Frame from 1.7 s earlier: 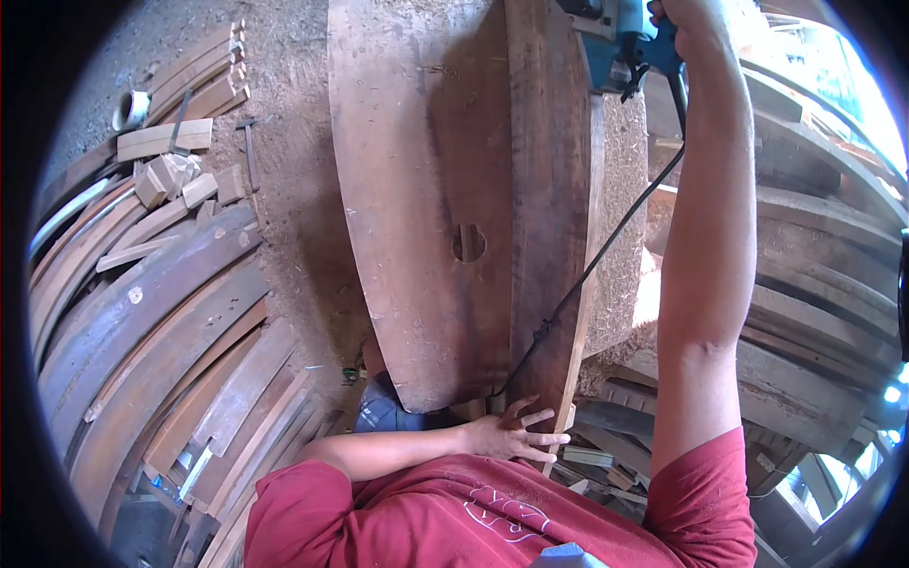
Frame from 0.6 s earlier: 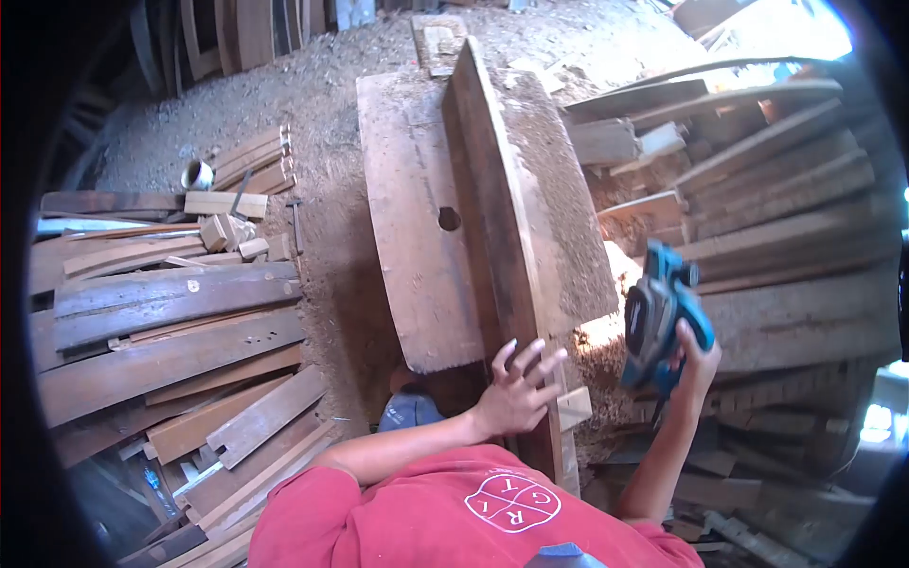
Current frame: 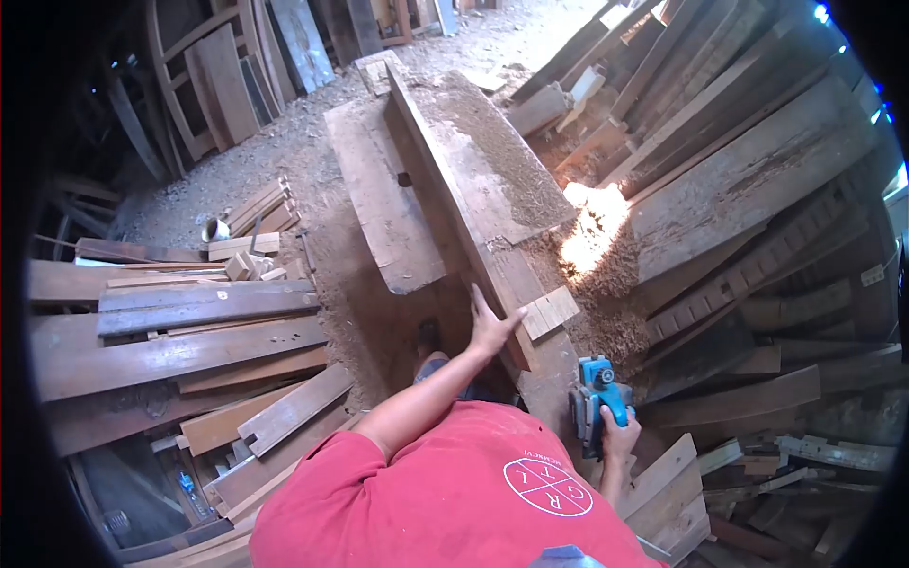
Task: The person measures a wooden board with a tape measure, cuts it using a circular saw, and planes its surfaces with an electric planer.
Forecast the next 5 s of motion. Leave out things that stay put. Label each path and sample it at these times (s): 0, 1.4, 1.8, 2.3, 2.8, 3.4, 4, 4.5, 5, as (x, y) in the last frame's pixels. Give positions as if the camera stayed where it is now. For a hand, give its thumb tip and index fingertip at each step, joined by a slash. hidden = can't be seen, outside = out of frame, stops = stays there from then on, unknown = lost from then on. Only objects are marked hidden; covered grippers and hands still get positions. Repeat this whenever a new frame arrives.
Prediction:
teal electric planer: (598, 403) (570, 434) (570, 434) (570, 434) (569, 369) (578, 331) (480, 233) (425, 138) (431, 144)
long wooden board: (449, 206) (448, 153) (449, 152) (457, 195) (456, 217) (458, 222) (437, 183) (447, 199) (451, 211)
left hand: (521, 311)/(474, 285) (459, 242)/(452, 202) unknown
right hand: (603, 407)/(607, 414) (476, 212)/(513, 177) (482, 182)/(512, 159) (497, 292)/(527, 273) (579, 375)/(605, 362) (587, 339)/(593, 340) (494, 227)/(499, 207) (440, 118)/(446, 116) (442, 127)/(450, 131)

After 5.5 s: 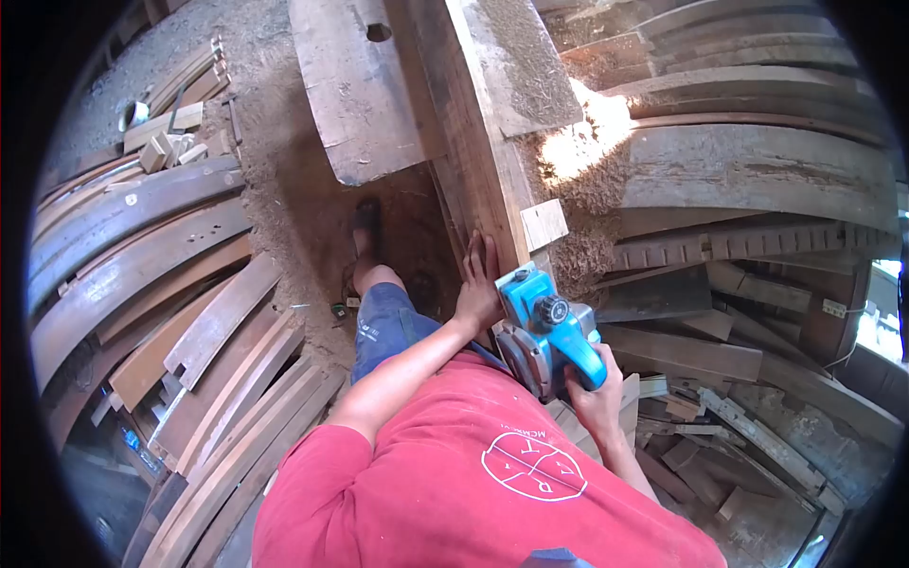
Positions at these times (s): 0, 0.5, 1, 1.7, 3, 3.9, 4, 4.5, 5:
teal electric planer: (547, 334) (540, 290) (489, 118) (470, 47) outside outside outside outside (602, 340)
long wooden board: (466, 114) (459, 105) (449, 101) (451, 97) (425, 4) outside outside outside (431, 65)
left hand: (508, 287)/(484, 239) (520, 298)/(500, 245) (518, 297)/(484, 238) (494, 346)/(483, 347) (466, 137)/(496, 111) (456, 120)/(490, 103) (456, 123)/(493, 106) (469, 135)/(501, 107) (484, 139)/(459, 81)
right hand: (568, 365)/(580, 348) (565, 321)/(579, 301) (522, 107)/(528, 95) (501, 36)/(503, 27) outside outside outside outside (613, 342)/(615, 358)

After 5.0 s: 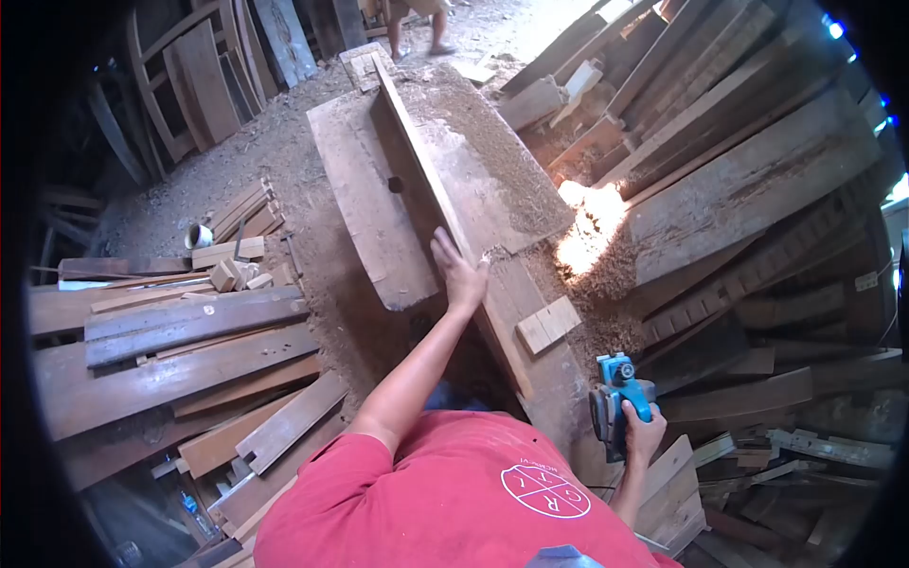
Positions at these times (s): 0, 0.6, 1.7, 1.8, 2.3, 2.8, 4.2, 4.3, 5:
teal electric planer: (619, 403) (578, 371) (587, 413) (587, 413) (587, 413) (587, 413) (587, 413) (587, 413) (579, 372)
long wooden board: (433, 213) (430, 236) (468, 244) (476, 248) (499, 229) (492, 212) (494, 156) (491, 152) (488, 248)
left hand: (483, 261)/(453, 223) (452, 292)/(435, 270) (480, 350)/(465, 303) (511, 414)/(491, 343) (581, 350)/(504, 260) (567, 335)/(474, 244) (577, 289)/(472, 184) (576, 289)/(470, 180) (543, 375)/(497, 313)
right hand: (629, 402)/(635, 416) (587, 373)/(594, 379) (524, 396)/(539, 386) (530, 393)/(548, 381) (560, 355)/(568, 297) (551, 347)/(567, 279) (586, 348)/(587, 331) (582, 350)/(582, 334) (581, 375)/(589, 380)

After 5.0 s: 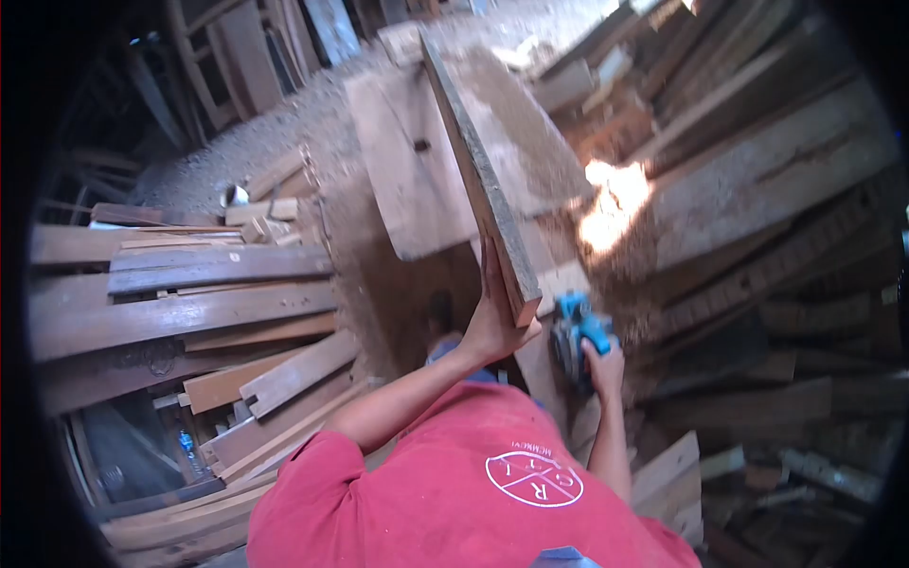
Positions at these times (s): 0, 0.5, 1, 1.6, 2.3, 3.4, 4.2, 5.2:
teal electric planer: (579, 337) (591, 364) (553, 370) (491, 242) (538, 334) (470, 188) (429, 71) (422, 27)
long wooden board: (479, 177) (490, 228) (488, 235) (487, 230) (489, 224) (462, 191) (441, 114) (460, 111)
left hand: (532, 319)/(484, 242) (530, 339)/(499, 295) (533, 336)/(498, 295) (531, 334)/(517, 306) (524, 339)/(503, 301) (451, 303)/(448, 295) (486, 252)/(500, 230) (487, 242)/(505, 227)
right hand: (583, 342)/(592, 349) (594, 382)/(606, 382) (566, 395)/(588, 378) (509, 234)/(530, 219) (552, 363)/(562, 326) (498, 182)/(499, 172) (452, 72)/(456, 67) (427, 9)/(431, 12)

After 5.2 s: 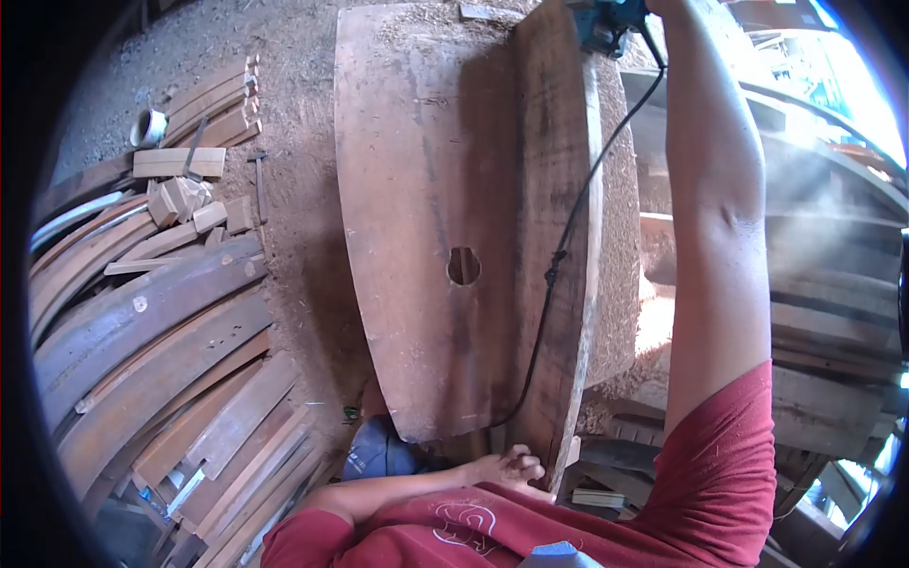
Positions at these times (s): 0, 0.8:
teal electric planer: (608, 21) (543, 549)
long wooden board: (557, 227) (537, 413)
left hand: (528, 490)/(555, 496) (587, 394)/(592, 348)
right hand: outside (547, 564)/(564, 551)

